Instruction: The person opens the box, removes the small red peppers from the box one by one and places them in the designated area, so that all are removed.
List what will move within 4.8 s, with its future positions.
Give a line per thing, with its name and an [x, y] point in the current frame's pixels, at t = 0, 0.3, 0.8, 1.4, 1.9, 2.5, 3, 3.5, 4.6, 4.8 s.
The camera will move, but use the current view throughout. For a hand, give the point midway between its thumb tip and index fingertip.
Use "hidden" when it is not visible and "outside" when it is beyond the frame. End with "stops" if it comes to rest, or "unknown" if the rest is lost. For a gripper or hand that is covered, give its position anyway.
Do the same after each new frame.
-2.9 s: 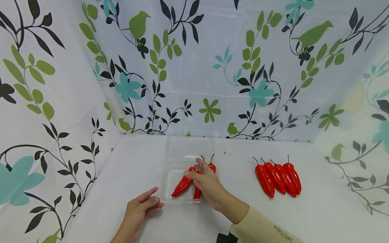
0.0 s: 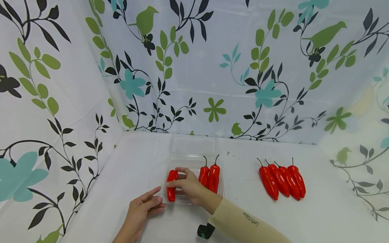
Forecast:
small red pepper: [171, 185] [173, 186] [177, 182] [189, 178] [202, 176] [226, 182] [246, 190] [256, 197] stops
right hand: [168, 176] [169, 175] [174, 170] [186, 164] [199, 164] [222, 171] [241, 178] [250, 186] [250, 192] [250, 192]

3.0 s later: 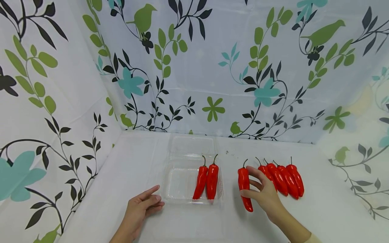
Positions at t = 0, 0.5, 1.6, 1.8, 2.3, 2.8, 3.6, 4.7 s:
small red pepper: [244, 189] [254, 196] [254, 197] [254, 197] [256, 198] stops
right hand: [240, 178] [248, 185] [249, 191] [249, 191] [250, 189] [239, 178] [207, 168] [195, 174]

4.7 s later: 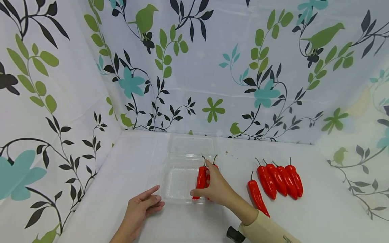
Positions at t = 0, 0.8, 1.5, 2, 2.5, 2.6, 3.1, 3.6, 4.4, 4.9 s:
small red pepper: [201, 181] [195, 180] [189, 181] [187, 182] [187, 181] [187, 180] [189, 179] [194, 177] [215, 177] [232, 181]
right hand: [195, 174] [189, 175] [185, 177] [184, 177] [184, 176] [183, 175] [186, 171] [193, 168] [214, 168] [232, 171]

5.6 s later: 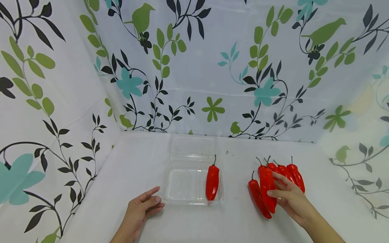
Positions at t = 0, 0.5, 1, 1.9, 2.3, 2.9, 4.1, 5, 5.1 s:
small red pepper: [267, 188] [280, 196] [286, 202] [283, 206] [284, 206] [288, 205] stops
small red pepper: [212, 182] [212, 182] [212, 182] [212, 182] [212, 182] [212, 182] [212, 182] [206, 184] [204, 183]
right hand: [266, 179] [279, 186] [282, 194] [278, 198] [280, 196] [274, 185] [209, 166] [201, 171] [200, 171]

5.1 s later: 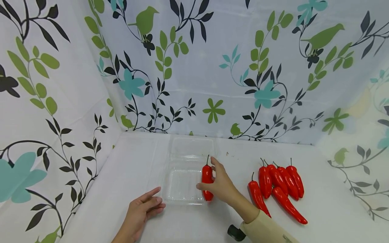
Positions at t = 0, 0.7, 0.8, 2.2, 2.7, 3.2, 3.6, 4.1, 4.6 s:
small red pepper: [207, 182] [200, 185] [201, 186] [196, 185] [197, 179] [199, 176] [206, 173] [217, 174] [233, 176]
right hand: [201, 172] [195, 175] [194, 176] [187, 179] [190, 169] [196, 164] [202, 163] [214, 163] [231, 165]

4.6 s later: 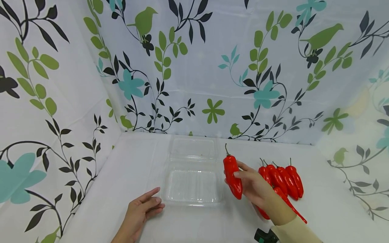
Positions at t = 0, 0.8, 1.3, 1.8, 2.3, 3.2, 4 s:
small red pepper: [233, 176] [269, 181] [293, 188] [307, 198] [304, 203] [298, 211] [294, 210]
right hand: [231, 165] [269, 171] [292, 178] [304, 185] unknown

